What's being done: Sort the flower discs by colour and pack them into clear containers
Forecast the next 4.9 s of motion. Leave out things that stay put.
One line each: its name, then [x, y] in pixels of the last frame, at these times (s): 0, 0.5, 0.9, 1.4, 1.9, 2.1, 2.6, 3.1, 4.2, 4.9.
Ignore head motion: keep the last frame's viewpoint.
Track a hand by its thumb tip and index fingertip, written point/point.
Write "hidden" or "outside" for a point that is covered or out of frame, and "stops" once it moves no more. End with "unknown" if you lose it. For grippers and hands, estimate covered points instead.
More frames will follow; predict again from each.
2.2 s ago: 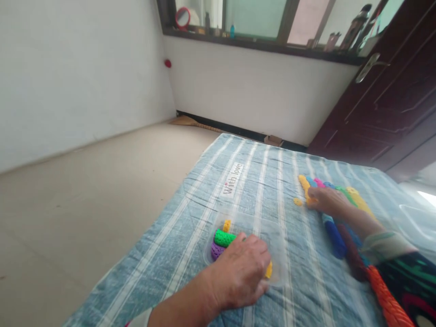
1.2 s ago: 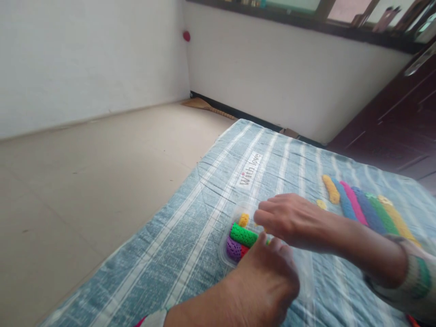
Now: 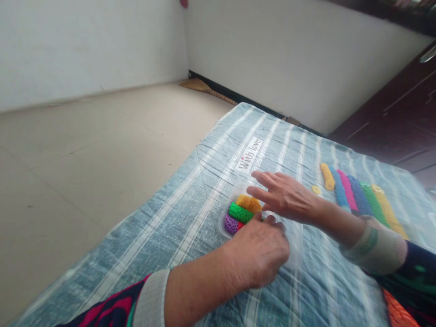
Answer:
right hand: [260, 197]/[253, 195] [260, 202]/[258, 205] [259, 205]/[254, 209] [257, 200]/[258, 205] [258, 203]/[248, 206] [259, 202]/[250, 200] [257, 203]/[257, 206] [258, 203]/[254, 208] [263, 202]/[258, 206] [255, 203]/[252, 204]

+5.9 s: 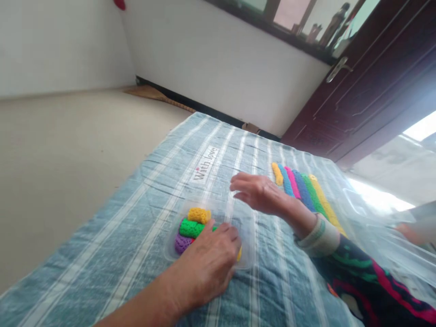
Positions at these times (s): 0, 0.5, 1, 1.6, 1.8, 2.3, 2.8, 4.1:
stack of yellow flower discs: [279, 179] [279, 179] [281, 177] [281, 175] [280, 175] [276, 175] [210, 220] [214, 216]
right hand: [238, 194]/[235, 193] [269, 189]/[265, 183] [279, 183]/[279, 177] [279, 182]/[278, 174] [280, 182]/[279, 175] [276, 181]/[271, 177] [219, 221]/[223, 227] [278, 176]/[271, 164]

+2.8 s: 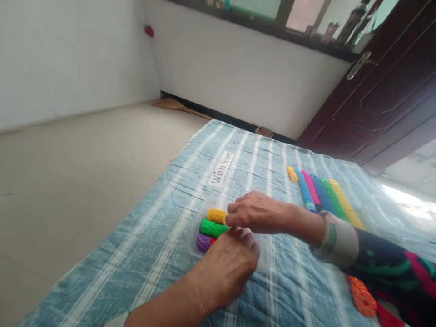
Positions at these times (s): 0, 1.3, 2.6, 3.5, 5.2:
small bunch of yellow flower discs: [292, 174] [291, 172] [284, 180] [284, 178] [250, 224]
left hand: [248, 263]/[252, 261] [246, 260]/[255, 252] stops
right hand: [236, 221]/[240, 227] [293, 179]/[286, 167] [293, 183]/[285, 178] [289, 187]/[284, 178] [254, 220]/[251, 226]

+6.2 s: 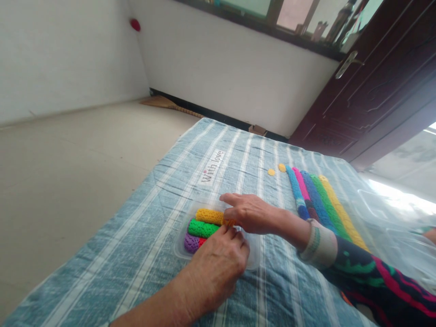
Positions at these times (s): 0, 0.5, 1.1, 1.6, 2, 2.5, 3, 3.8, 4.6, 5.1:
few yellow flower discs: [281, 167] [281, 167] [281, 167] [281, 165] [281, 164] [280, 165] [280, 166] [259, 188] [240, 224] [241, 222]

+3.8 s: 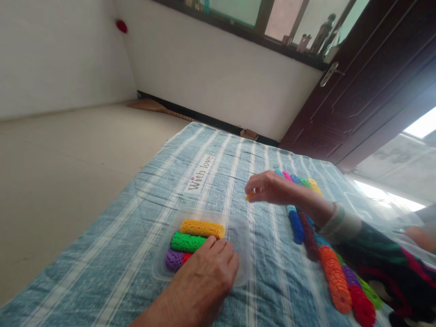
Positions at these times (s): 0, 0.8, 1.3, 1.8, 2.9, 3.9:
clear container with coloured flower discs: [202, 248] [202, 248] [202, 248] [202, 248] [213, 249] [214, 250]
few yellow flower discs: [249, 196] [229, 236] [230, 234] [229, 234] [240, 240] hidden
left hand: [223, 274]/[233, 272] [230, 272]/[239, 264] [231, 271]/[238, 265] [231, 271]/[235, 265] [213, 267]/[213, 263] [218, 251]/[214, 251]
right hand: [250, 199]/[251, 198] [227, 234]/[226, 239] [231, 232]/[222, 234] [230, 230]/[225, 233] [254, 251]/[253, 254] [238, 259]/[237, 246]

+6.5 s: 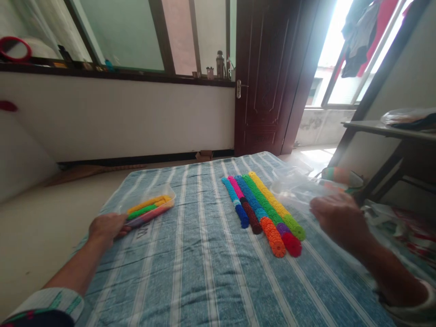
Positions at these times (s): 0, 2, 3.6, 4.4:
clear container with coloured flower discs: [149, 210] [189, 195] stops
empty clear plastic container: [298, 193] [181, 269] stops
left hand: [133, 215]/[128, 219] [186, 195]/[185, 196] unknown
right hand: [314, 209]/[313, 216] [234, 235]/[236, 235] [244, 224]/[247, 216] [245, 225]/[248, 216]

